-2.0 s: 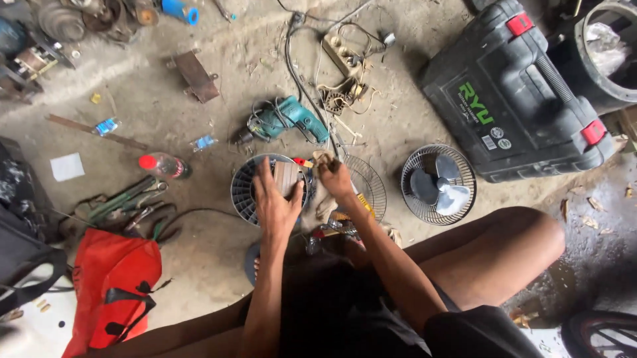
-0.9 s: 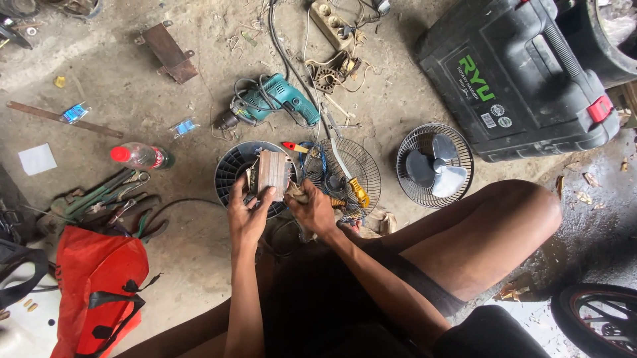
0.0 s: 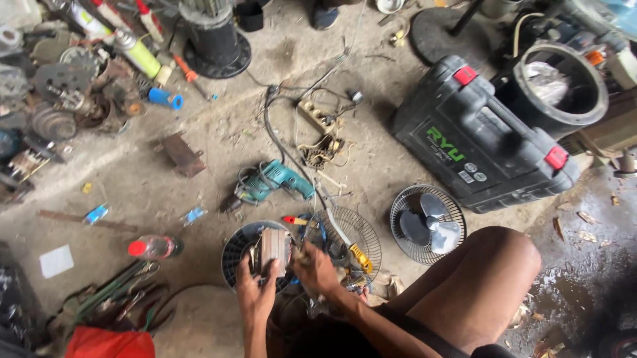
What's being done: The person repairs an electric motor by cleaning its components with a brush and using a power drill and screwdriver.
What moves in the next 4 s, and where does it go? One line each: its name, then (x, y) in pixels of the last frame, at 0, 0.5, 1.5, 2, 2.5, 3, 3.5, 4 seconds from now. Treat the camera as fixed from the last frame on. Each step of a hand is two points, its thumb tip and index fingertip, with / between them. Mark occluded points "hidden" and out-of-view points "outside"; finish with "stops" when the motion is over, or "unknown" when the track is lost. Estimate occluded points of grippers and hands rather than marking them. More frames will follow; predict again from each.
dirty beige rag: (301, 261) (311, 249) (301, 266) (298, 227) (304, 252) (292, 240) (294, 231) (295, 230)
left hand: (277, 266)/(252, 254) (277, 267)/(252, 256) (274, 268)/(252, 257) (276, 267)/(254, 256) (278, 290)/(246, 271) (291, 259)/(255, 241) stops
right hand: (296, 263)/(301, 259) (311, 247)/(309, 246) (292, 271)/(300, 268) (286, 229)/(292, 235) (311, 230)/(317, 222) (289, 246)/(290, 244) (288, 233)/(297, 239) (288, 234)/(300, 240)

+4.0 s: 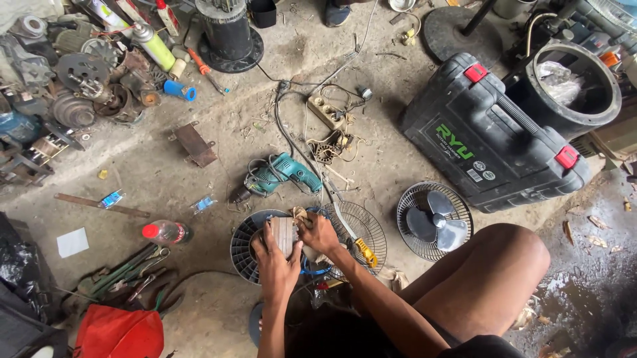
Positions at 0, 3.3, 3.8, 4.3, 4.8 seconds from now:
metal transformer with copper coil: (283, 236) hidden hidden hidden (230, 244)
dirty beige rag: (302, 219) hidden hidden hidden (260, 233)

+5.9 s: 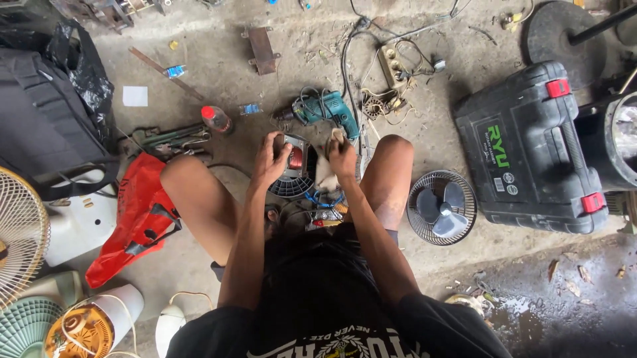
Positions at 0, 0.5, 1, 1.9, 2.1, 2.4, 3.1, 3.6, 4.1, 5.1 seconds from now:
metal transformer with copper coil: (292, 156) (290, 152) (293, 155) (302, 152) (302, 150) (304, 151) (312, 159) (328, 164) (316, 164) (309, 145)
dirty beige rag: (331, 154) (307, 148) (311, 168) (319, 176) (317, 189) (319, 186) (329, 173) (344, 170) (338, 188) hidden
left hand: (291, 144)/(281, 132) (289, 143)/(280, 133) (288, 142)/(279, 132) (310, 149)/(297, 133) (312, 153)/(300, 137) (314, 155)/(302, 139) (323, 161)/(312, 144) (337, 168)/(325, 156) (338, 170)/(327, 158) (317, 151)/(303, 136)
right hand: (333, 141)/(334, 139) (305, 150)/(310, 145) (307, 156)/(319, 151) (312, 175)/(319, 174) (316, 192)/(313, 186) (311, 183)/(321, 179) (328, 177)/(335, 164) (340, 172)/(341, 166) (335, 174)/(335, 172) (320, 155)/(317, 157)

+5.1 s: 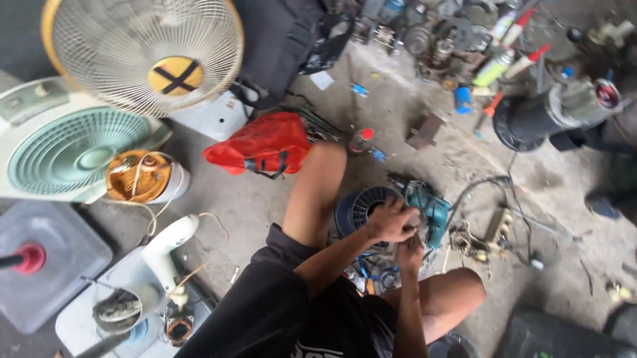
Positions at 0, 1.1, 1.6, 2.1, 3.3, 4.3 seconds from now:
metal transformer with copper coil: (410, 221) (410, 223) (407, 222) (369, 207) (299, 189) (282, 178)
blue-grey plastic spool: (376, 217) (376, 217) (382, 217) (346, 204) (290, 200) (281, 208)
left hand: (412, 230)/(413, 212) (411, 233)/(415, 212) (381, 192)/(359, 182) (341, 196)/(318, 184) (276, 181)/(255, 187) (301, 190)/(263, 173)

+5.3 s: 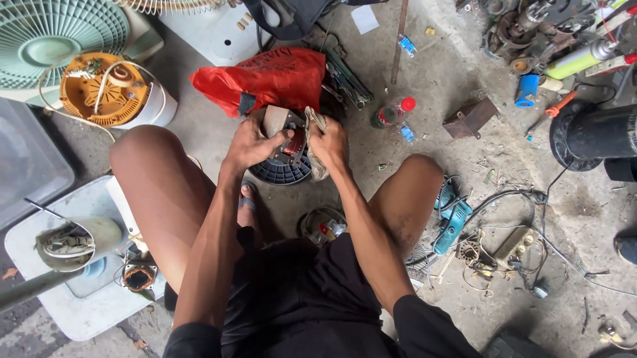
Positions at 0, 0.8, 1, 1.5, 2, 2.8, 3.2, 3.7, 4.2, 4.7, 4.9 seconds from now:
dirty beige rag: (316, 134) (325, 147) (325, 147) (336, 150) (325, 140) (317, 156) (317, 158) (326, 141) (310, 166) (331, 142) (320, 162)
left hand: (295, 136)/(280, 121) (300, 138)/(288, 129) (303, 144)/(293, 134) (297, 145)/(291, 140) (284, 134)/(279, 132) (296, 133)/(284, 124) stops
right hand: (315, 122)/(312, 123) (316, 136)/(319, 130) (319, 138)/(323, 136) (332, 138)/(337, 126) (324, 129)/(325, 118) (306, 149)/(313, 147) (305, 150)/(310, 147) (314, 138)/(323, 130) (293, 163)/(303, 164) (316, 136)/(326, 133) (306, 153)/(313, 160)

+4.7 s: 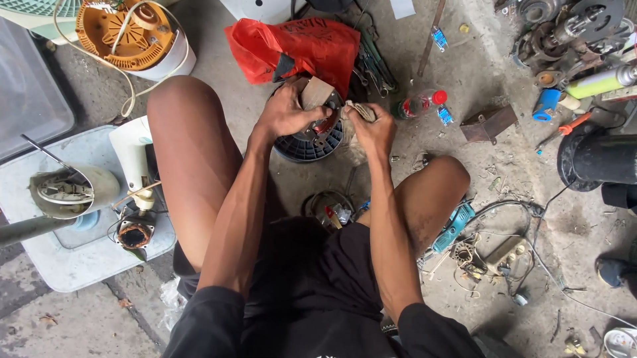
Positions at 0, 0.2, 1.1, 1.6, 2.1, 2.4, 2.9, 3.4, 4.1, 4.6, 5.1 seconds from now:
metal transformer with copper coil: (320, 101) (320, 99) (327, 97) (324, 97) (333, 102) (325, 96) (336, 105) (343, 102) (342, 111) (325, 134) (303, 122)
dirty beige rag: (357, 119) (343, 139) (390, 134) (383, 167) (377, 168) (383, 162) (337, 175) (332, 166) (393, 218) (388, 207) (392, 207)
blue-grey plastic spool: (309, 127) (309, 127) (309, 127) (309, 127) (309, 127) (309, 127) (309, 127) (324, 120) (420, 180) (426, 177) (409, 164)
left hand: (330, 113)/(317, 95) (330, 112)/(317, 94) (339, 115)/(326, 86) (356, 108)/(341, 58) (354, 137)/(347, 87) (303, 169)/(305, 123) (349, 133)/(348, 81) (356, 121)/(348, 83) (356, 121)/(347, 88) (345, 124)/(329, 110) (325, 125)/(307, 109)
right hand: (343, 112)/(354, 110) (330, 128)/(336, 136) (393, 124)/(403, 122) (385, 168)/(387, 157) (380, 174)/(378, 168) (383, 173)/(380, 165) (347, 140)/(345, 142) (354, 140)/(345, 147) (436, 202)/(427, 212) (434, 200)/(424, 209) (428, 187)/(419, 189)

